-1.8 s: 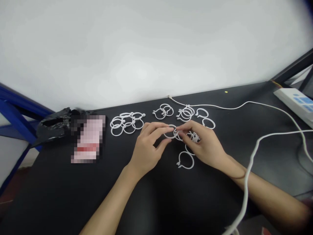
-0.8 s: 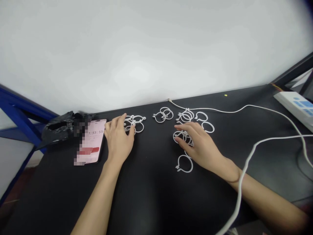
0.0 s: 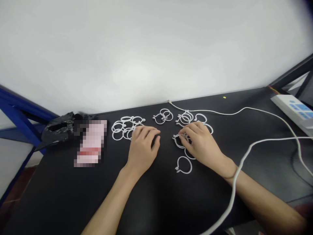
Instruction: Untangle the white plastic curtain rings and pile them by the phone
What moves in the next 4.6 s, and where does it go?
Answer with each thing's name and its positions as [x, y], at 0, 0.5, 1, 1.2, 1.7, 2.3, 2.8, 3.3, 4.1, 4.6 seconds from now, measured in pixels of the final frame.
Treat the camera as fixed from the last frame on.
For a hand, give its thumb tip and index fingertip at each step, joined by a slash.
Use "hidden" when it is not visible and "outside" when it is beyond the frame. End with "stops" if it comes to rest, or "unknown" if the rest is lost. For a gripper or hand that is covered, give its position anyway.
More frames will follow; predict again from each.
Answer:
white plastic curtain ring: [181, 141] [176, 148] [169, 147] [171, 149] [165, 143] hidden hidden hidden hidden hidden
white plastic curtain ring: hidden [180, 139] [180, 139] [180, 139] [180, 139] [180, 139] [179, 138] [173, 140] [163, 146] [160, 143]
white plastic curtain ring: hidden hidden hidden hidden hidden hidden hidden [182, 141] [174, 141] [186, 139]
left hand: [158, 136]/[160, 133] [169, 144]/[171, 142] [170, 143]/[168, 137] [181, 157]/[174, 142] [172, 147]/[169, 136] [131, 127]/[129, 117] [132, 128]/[128, 118] [166, 144]/[166, 129] [169, 148]/[168, 137] [166, 145]/[165, 135]
right hand: [182, 136]/[180, 136] [177, 141]/[182, 146] [176, 146]/[173, 145] [177, 145]/[176, 146] [175, 143]/[172, 135] [183, 138]/[182, 132] [187, 135]/[183, 133] [181, 139]/[178, 136] [177, 139]/[176, 138] [185, 133]/[182, 131]

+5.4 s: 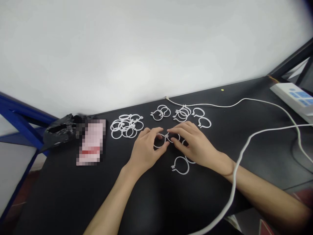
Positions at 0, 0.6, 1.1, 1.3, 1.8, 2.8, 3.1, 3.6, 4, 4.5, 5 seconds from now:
white plastic curtain ring: [159, 140] [162, 144] [162, 144] [160, 142] [137, 126] hidden hidden hidden hidden hidden hidden
white plastic curtain ring: [174, 136] [174, 136] [174, 136] [174, 136] [174, 136] [168, 141] [166, 138] [170, 133] [170, 135] [155, 125] [143, 124]
left hand: [166, 141]/[163, 131] [169, 144]/[168, 139] [170, 145]/[168, 140] [168, 144]/[166, 139] [144, 127]/[141, 119] [163, 138]/[163, 137] [161, 136]/[162, 135] [166, 138]/[168, 140] [166, 140]/[172, 141] [155, 132]/[158, 130] [142, 128]/[146, 125]
right hand: [173, 139]/[168, 132] [171, 142]/[168, 139] [171, 142]/[169, 141] [172, 140]/[169, 134] [172, 145]/[171, 129] [175, 138]/[169, 135] [175, 138]/[168, 134] [178, 132]/[173, 125] [178, 132]/[174, 130] [177, 132]/[175, 121] [180, 131]/[183, 121]

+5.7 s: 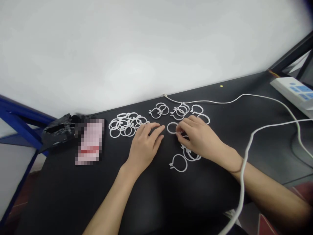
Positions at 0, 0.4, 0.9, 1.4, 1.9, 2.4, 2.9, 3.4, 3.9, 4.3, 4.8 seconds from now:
white plastic curtain ring: [173, 128] [166, 134] [165, 132] [156, 127] hidden hidden hidden hidden hidden hidden hidden
white plastic curtain ring: [179, 163] [179, 163] [179, 163] [179, 163] [179, 163] [180, 164] [165, 145] [167, 146] [165, 135] [167, 137] [159, 131]
white plastic curtain ring: hidden hidden hidden hidden hidden [192, 152] [185, 136] stops
white plastic curtain ring: hidden hidden hidden hidden hidden [190, 149] [186, 133] [183, 134] stops
white plastic curtain ring: hidden hidden hidden hidden [186, 142] [186, 141] [181, 128] stops
left hand: [161, 135]/[165, 127] [166, 139]/[168, 140] [166, 139]/[168, 138] [158, 133]/[159, 134] [138, 128]/[135, 124] [181, 159]/[173, 153] [158, 140]/[164, 135] [157, 143]/[167, 144] [165, 141]/[165, 143] [169, 143]/[169, 145] [160, 136]/[161, 137]
right hand: [178, 132]/[179, 133] [174, 134]/[170, 130] [174, 133]/[171, 132] [173, 133]/[170, 124] [181, 125]/[182, 120] [183, 146]/[185, 136] [183, 125]/[183, 124] [180, 130]/[181, 127] [173, 138]/[170, 132] [175, 136]/[172, 134] [174, 134]/[170, 124]

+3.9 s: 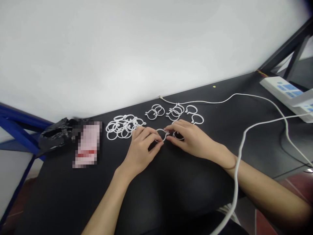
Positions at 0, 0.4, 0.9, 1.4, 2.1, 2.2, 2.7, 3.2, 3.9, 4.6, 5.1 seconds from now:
white plastic curtain ring: [160, 135] [162, 137] [154, 131] hidden hidden hidden hidden hidden hidden hidden hidden
white plastic curtain ring: [179, 136] [179, 136] [179, 136] [179, 136] [178, 137] [175, 138] [163, 129] [163, 130] [140, 123] hidden hidden
left hand: [160, 140]/[161, 142] [164, 143]/[164, 144] [155, 136]/[156, 137] [129, 127]/[128, 126] [163, 143]/[175, 140] [166, 144]/[172, 142] [161, 137]/[164, 137] [163, 139]/[166, 137] [146, 129]/[147, 129] [120, 122]/[105, 119] [122, 122]/[112, 120]
right hand: [168, 137]/[165, 132] [169, 135]/[167, 134] [169, 133]/[165, 124] [176, 124]/[180, 116] [181, 122]/[179, 123] [181, 122]/[179, 123] [171, 127]/[168, 125] [170, 131]/[165, 129] [168, 134]/[165, 120] [170, 130]/[167, 121] [170, 133]/[172, 122]

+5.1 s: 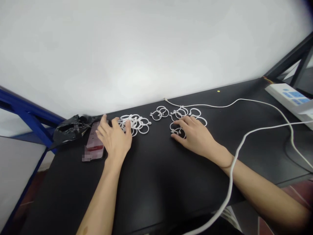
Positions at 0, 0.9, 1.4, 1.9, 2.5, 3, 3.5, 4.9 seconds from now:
white plastic curtain ring: [180, 133] [175, 136] [171, 135] [165, 136] [156, 131] hidden hidden hidden
white plastic curtain ring: [176, 127] [171, 129] [170, 130] [170, 130] [170, 130] [171, 130] [169, 129] [164, 138]
left hand: [128, 121]/[119, 119] [162, 139]/[163, 138] [171, 145]/[170, 130] [167, 141]/[166, 129] [158, 135]/[156, 125] [143, 132]/[136, 117] [152, 133]/[150, 120] [168, 141]/[166, 133]
right hand: [173, 134]/[175, 124] [171, 139]/[168, 135] [171, 139]/[169, 135] [173, 136]/[168, 131] [171, 133]/[167, 125] [171, 136]/[170, 129] [175, 132]/[173, 129] [172, 136]/[168, 137]

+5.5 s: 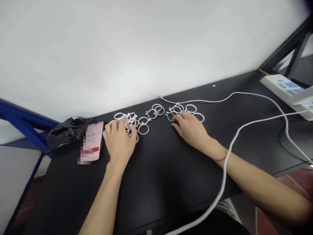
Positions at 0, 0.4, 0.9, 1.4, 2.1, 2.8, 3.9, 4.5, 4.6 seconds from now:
white plastic curtain ring: [173, 116] [165, 123] [158, 137] [157, 139] [158, 137] [141, 129] hidden hidden hidden
white plastic curtain ring: [152, 114] [152, 114] [152, 114] [152, 114] [152, 114] [156, 116] [157, 128] [158, 132] [159, 132]
left hand: [133, 126]/[127, 118] [149, 129]/[151, 126] [154, 133]/[159, 130] [156, 133]/[159, 131] [162, 139]/[164, 130] [142, 129]/[137, 118] [160, 134]/[161, 136] [162, 137]/[162, 137] [162, 137]/[162, 137]
right hand: [173, 124]/[174, 120] [167, 130]/[167, 130] [164, 137]/[158, 129] [164, 138]/[159, 135] [166, 137]/[165, 136] [158, 121]/[159, 120] [164, 133]/[163, 122] [165, 133]/[163, 131] [165, 133]/[164, 132]

